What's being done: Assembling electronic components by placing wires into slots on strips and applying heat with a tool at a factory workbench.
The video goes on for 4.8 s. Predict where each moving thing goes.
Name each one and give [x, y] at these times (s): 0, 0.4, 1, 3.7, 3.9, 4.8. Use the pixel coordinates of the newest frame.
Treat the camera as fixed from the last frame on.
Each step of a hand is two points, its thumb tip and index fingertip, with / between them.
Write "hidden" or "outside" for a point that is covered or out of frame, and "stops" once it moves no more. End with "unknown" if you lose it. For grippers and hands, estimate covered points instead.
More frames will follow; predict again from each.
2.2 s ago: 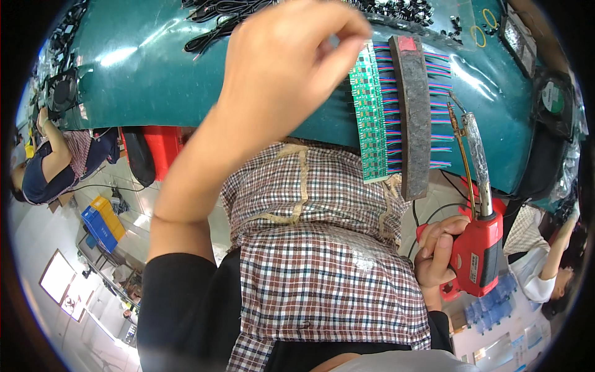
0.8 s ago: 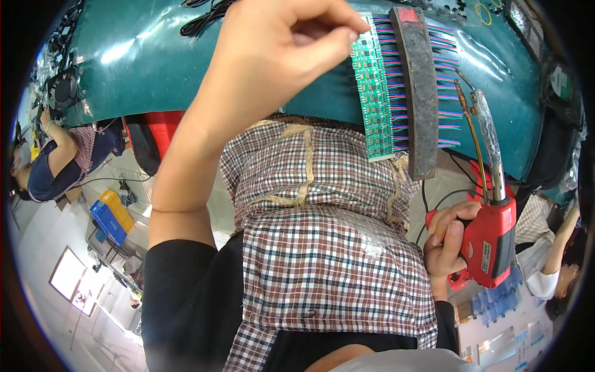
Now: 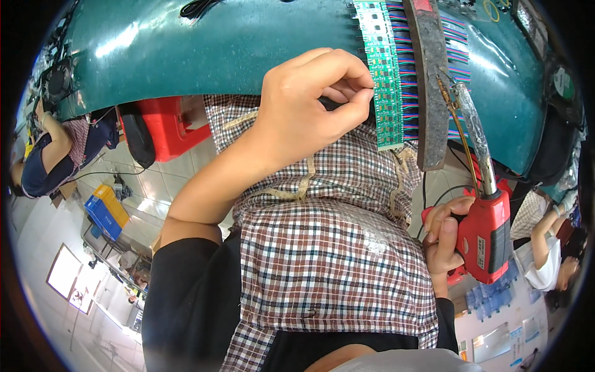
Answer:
red soldering gun: [487, 217] [484, 214] [465, 207] [461, 202] [461, 202] [463, 207]
right hand: [444, 218]/[453, 205] [439, 220]/[448, 205] [423, 218]/[434, 200] [427, 213]/[430, 206] stops

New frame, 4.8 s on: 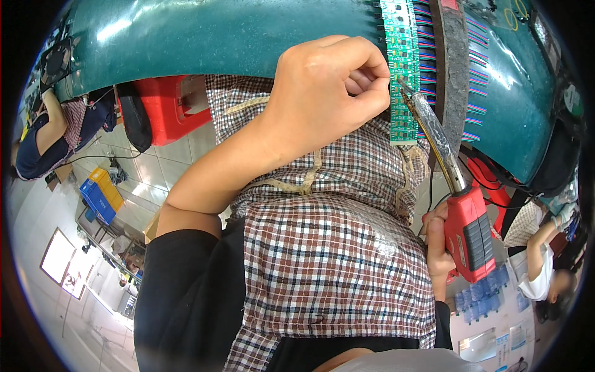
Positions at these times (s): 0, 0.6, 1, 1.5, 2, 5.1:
red soldering gun: [467, 213] [494, 231] [490, 229] [492, 225] [481, 227] [469, 216]
left hand: [377, 80]/[379, 73] outside outside outside [374, 92]/[379, 85] unknown
right hand: [433, 217]/[436, 213] [453, 223]/[457, 221] [453, 221]/[459, 219] [456, 218]/[461, 213] [439, 225]/[444, 224] [437, 221]/[442, 215]

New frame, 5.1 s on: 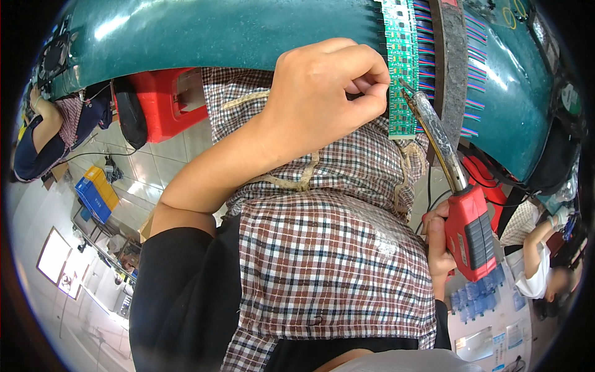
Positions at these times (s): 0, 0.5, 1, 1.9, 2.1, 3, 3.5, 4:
red soldering gun: [468, 212] [469, 210] [467, 213] [482, 230] [486, 228] [476, 222] [461, 208] [459, 206]
right hand: [435, 218]/[440, 211] [432, 215]/[436, 210] [422, 221]/[429, 212] [442, 222]/[448, 218] [446, 218]/[451, 217] [432, 219]/[439, 214] [426, 216]/[433, 204] [424, 214]/[429, 212]

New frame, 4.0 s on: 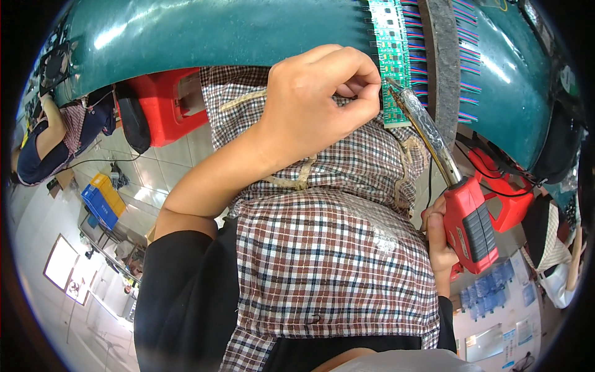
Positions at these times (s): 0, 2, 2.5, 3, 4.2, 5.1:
red soldering gun: [466, 205] [469, 208] [466, 204] [477, 207] [474, 210] [539, 213]
left hand: [366, 86]/[370, 79] [366, 83]/[370, 76] [368, 85]/[372, 78] [366, 84]/[370, 77] [365, 77]/[368, 70] outside
right hand: [430, 214]/[435, 212] [435, 215]/[438, 209] [433, 213]/[438, 210] [433, 213]/[443, 215] [436, 213]/[440, 211] [506, 201]/[504, 198]

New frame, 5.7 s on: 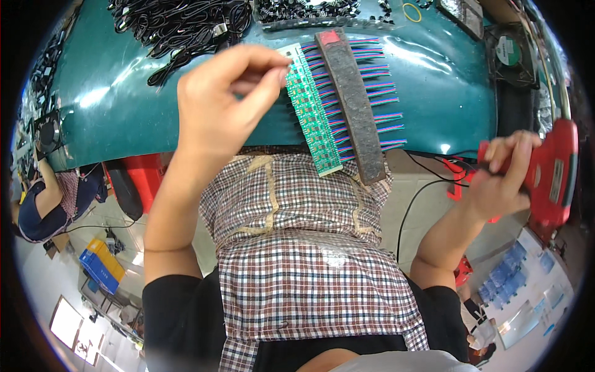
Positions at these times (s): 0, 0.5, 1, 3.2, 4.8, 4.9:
red soldering gun: [556, 153] [515, 95] [433, 221] [436, 222] stops
small black connector: [288, 65] [306, 141] [316, 144] hidden hidden hidden
left hand: [280, 71]/[282, 61] [296, 144]/[296, 137] [307, 145]/[307, 139] unknown
right hand: [520, 136]/[523, 130] [484, 100]/[486, 101] [395, 236]/[399, 224] [397, 234]/[403, 233] stops

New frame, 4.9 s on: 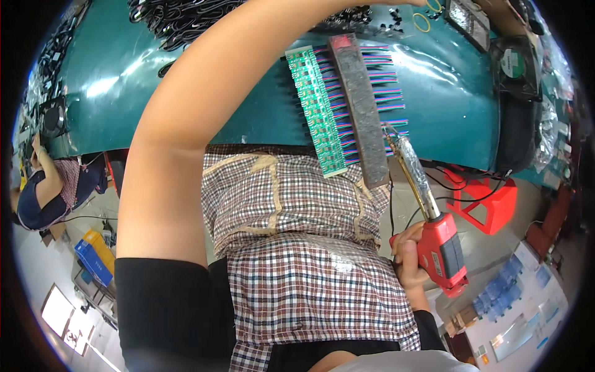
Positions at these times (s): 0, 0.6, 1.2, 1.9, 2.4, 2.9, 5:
small black connector: hidden hidden hidden [301, 90] [324, 155] stops
left hand: outside outside [383, 3]/outside [286, 94]/[293, 84] [313, 156]/[320, 149] [318, 155]/[319, 148] [319, 154]/[320, 145]

